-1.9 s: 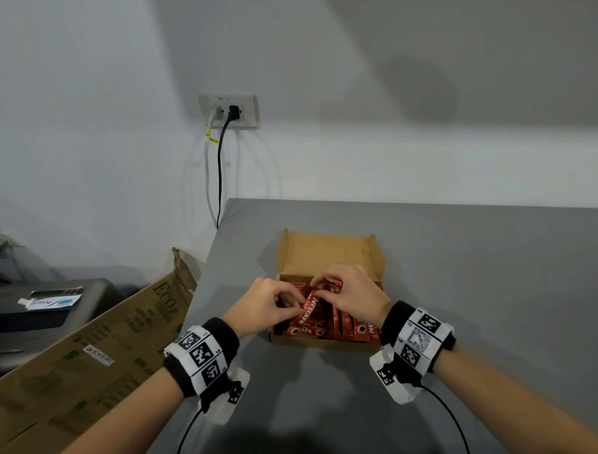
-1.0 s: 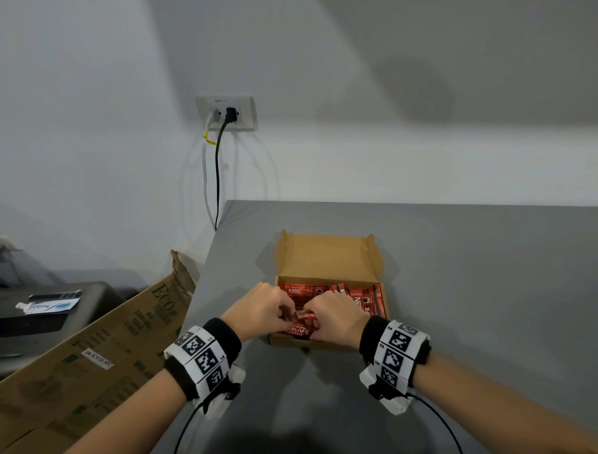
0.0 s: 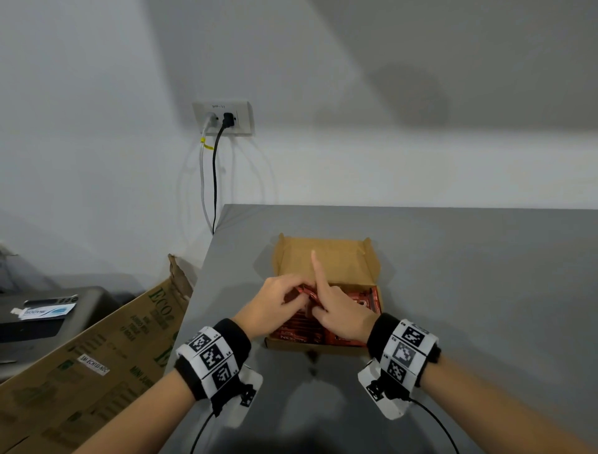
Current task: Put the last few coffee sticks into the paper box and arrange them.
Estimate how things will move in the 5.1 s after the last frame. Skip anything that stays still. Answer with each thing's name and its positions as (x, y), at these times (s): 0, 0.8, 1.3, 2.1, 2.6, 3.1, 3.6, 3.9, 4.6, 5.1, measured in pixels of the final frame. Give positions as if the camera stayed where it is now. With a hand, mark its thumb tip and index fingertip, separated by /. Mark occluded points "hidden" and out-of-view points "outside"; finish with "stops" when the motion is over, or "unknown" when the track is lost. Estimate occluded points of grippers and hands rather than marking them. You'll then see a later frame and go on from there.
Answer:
red Nescafe coffee stick: (306, 293) (303, 278) (288, 253) (289, 273) (297, 337) hidden hidden hidden hidden hidden
red Nescafe coffee stick: hidden (328, 266) (313, 272) (315, 284) (310, 324) (304, 310) (302, 281) (295, 273) (301, 291) (300, 334)
left hand: (309, 294)/(319, 286) (293, 277)/(298, 268) (292, 256)/(307, 267) (295, 278)/(299, 257) (282, 321)/(292, 321) (286, 327)/(286, 327) (282, 275)/(286, 273) (292, 268)/(292, 275) (301, 297)/(300, 295) (292, 332)/(293, 326)
right hand: (311, 305)/(315, 248) (321, 274)/(324, 279) (300, 274)/(302, 264) (305, 294)/(313, 300) (312, 332)/(317, 330) (312, 306)/(307, 303) (318, 286)/(315, 281) (304, 307)/(299, 270) (293, 304)/(298, 272) (312, 330)/(313, 328)

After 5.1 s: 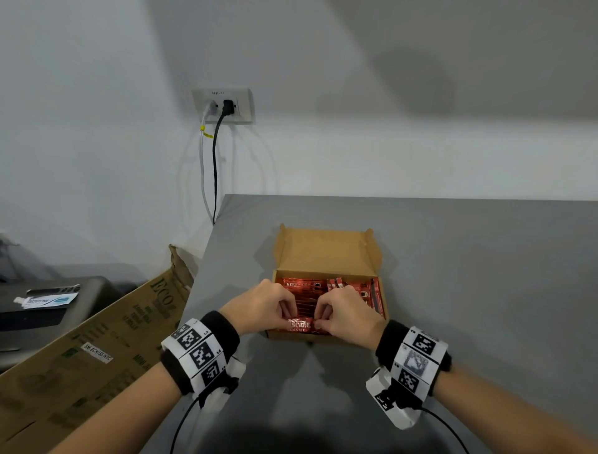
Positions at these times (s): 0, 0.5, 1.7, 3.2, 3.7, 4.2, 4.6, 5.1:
red Nescafe coffee stick: hidden hidden hidden hidden (314, 263) (310, 271) (307, 292) (293, 336)
red Nescafe coffee stick: hidden hidden hidden hidden (314, 251) (293, 254) (286, 273) (286, 318)
bunch of red coffee sticks: hidden hidden (358, 310) (357, 300) (367, 265) (341, 259) (344, 280) (315, 318)
left hand: (293, 322)/(295, 316) (284, 319)/(290, 320) (289, 323)/(287, 325) (329, 305)/(344, 300) (311, 264)/(308, 272) (300, 270)/(303, 265) (292, 290)/(293, 287) (277, 328)/(273, 327)
right hand: (313, 321)/(314, 318) (311, 323)/(311, 325) (363, 284)/(371, 291) (349, 306)/(361, 299) (368, 274)/(366, 270) (325, 259)/(326, 262) (325, 292)/(331, 293) (307, 338)/(312, 327)

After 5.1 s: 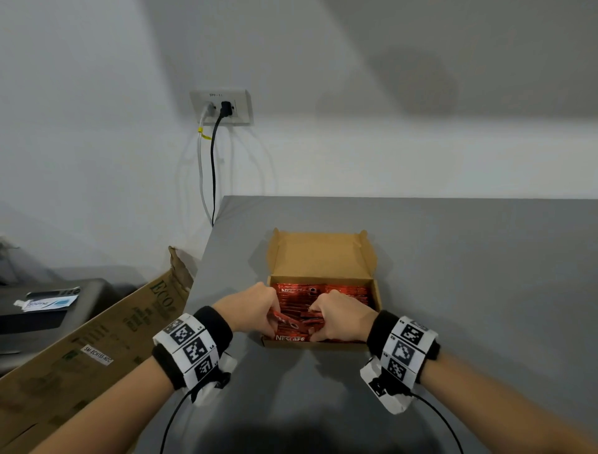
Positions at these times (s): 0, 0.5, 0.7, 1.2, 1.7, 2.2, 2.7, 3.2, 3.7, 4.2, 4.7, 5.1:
red Nescafe coffee stick: (285, 319) (282, 329) (284, 319) (292, 269) (313, 273) (344, 325) (344, 342) hidden hidden hidden hidden hidden
bunch of red coffee sticks: (314, 319) (305, 327) (310, 317) (331, 271) (347, 267) (373, 309) (366, 327) (372, 308) (367, 327) (363, 332) stops
left hand: (276, 330)/(272, 329) (278, 328)/(271, 327) (277, 328)/(271, 321) (294, 281)/(290, 290) (302, 268)/(310, 271) (327, 333)/(330, 324) (321, 330)/(327, 337) (332, 330)/(331, 324) (341, 341)/(332, 330) (334, 334)/(333, 331) (333, 341)/(333, 339) (331, 339)/(330, 342)
right hand: (306, 339)/(311, 328) (312, 336)/(305, 316) (305, 337)/(312, 327) (318, 276)/(326, 282) (330, 269)/(340, 282) (363, 327)/(368, 325) (361, 339)/(372, 339) (367, 332)/(369, 322) (362, 340)/(370, 340) (361, 340)/(365, 336) (362, 336)/(366, 326) (359, 338)/(366, 325)

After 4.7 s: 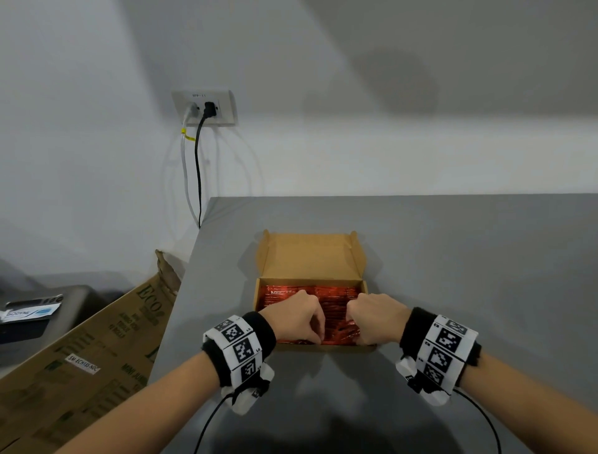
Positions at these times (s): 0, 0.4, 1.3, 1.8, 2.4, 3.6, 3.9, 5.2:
bunch of red coffee sticks: (349, 330) (349, 330) (349, 318) (345, 306) (349, 323) (350, 328) (350, 305) (341, 267)
left hand: (322, 339)/(322, 337) (320, 337)/(319, 340) (320, 339)/(316, 337) (328, 340)/(315, 317) (327, 338)/(313, 322) (323, 340)/(321, 339) (326, 320)/(326, 313) (292, 276)/(299, 273)
right hand: (350, 333)/(354, 323) (348, 335)/(354, 322) (338, 333)/(343, 325) (340, 317)/(343, 311) (339, 336)/(343, 329) (350, 337)/(351, 328) (346, 323)/(346, 310) (322, 265)/(326, 280)

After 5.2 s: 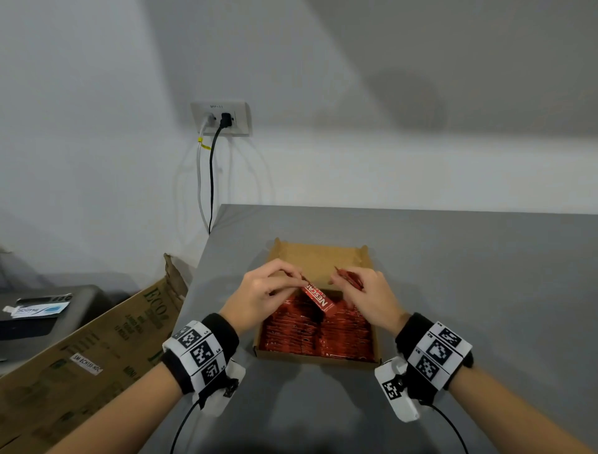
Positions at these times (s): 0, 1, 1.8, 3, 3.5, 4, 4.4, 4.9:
bunch of red coffee sticks: (349, 278) (337, 268) (328, 320) (303, 341) (302, 348) (303, 346) (302, 342) (342, 341)
red Nescafe coffee stick: (317, 296) (307, 306) (298, 321) (287, 354) (288, 358) (289, 358) (288, 354) hidden
left hand: (300, 285)/(307, 283) (298, 303)/(307, 294) (287, 350)/(285, 328) (278, 353)/(282, 347) (280, 351)/(273, 355) (284, 350)/(274, 354) (285, 358)/(275, 354) (288, 339)/(287, 343)
right hand: (330, 276)/(334, 290) (318, 276)/(321, 246) (313, 326)/(318, 328) (302, 353)/(311, 346) (304, 352)/(315, 343) (305, 356)/(312, 343) (299, 352)/(304, 346) (344, 357)/(352, 348)

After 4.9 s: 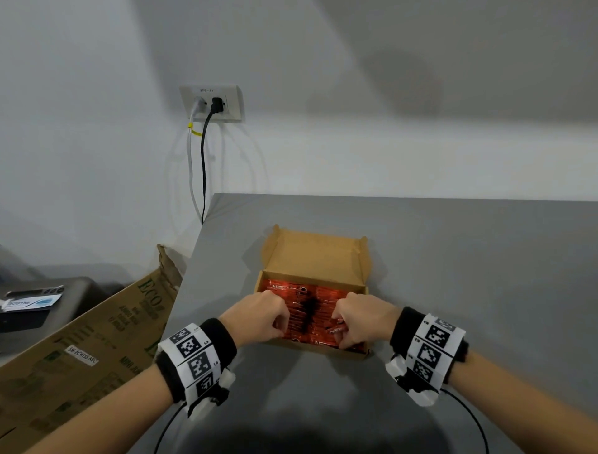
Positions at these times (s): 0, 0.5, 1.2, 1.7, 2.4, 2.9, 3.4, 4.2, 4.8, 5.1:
open brown paper box: (313, 287) (313, 290) (308, 285) (308, 285) (308, 285) (308, 285) (308, 285) (308, 285) (308, 285) (301, 279)
bunch of red coffee sticks: (337, 329) (338, 307) (321, 275) (326, 283) (342, 252) (327, 249) (292, 266) (278, 279) stops
red Nescafe coffee stick: hidden hidden hidden (319, 257) (304, 247) (305, 245) (277, 264) (266, 278) stops
left hand: (283, 328)/(282, 331) (293, 322)/(294, 297) (297, 342)/(292, 279) (307, 318)/(300, 265) (282, 264)/(280, 267) (303, 278)/(297, 277) (288, 303)/(282, 275) (280, 318)/(273, 308) (278, 311)/(270, 304) (278, 312)/(271, 307)
right hand: (340, 344)/(348, 336) (329, 328)/(337, 319) (323, 284)/(323, 281) (318, 269)/(316, 260) (330, 248)/(327, 257) (305, 254)/(305, 251) (290, 264)/(294, 272) (282, 271)/(283, 274) (283, 269)/(283, 273) (286, 265)/(285, 269)

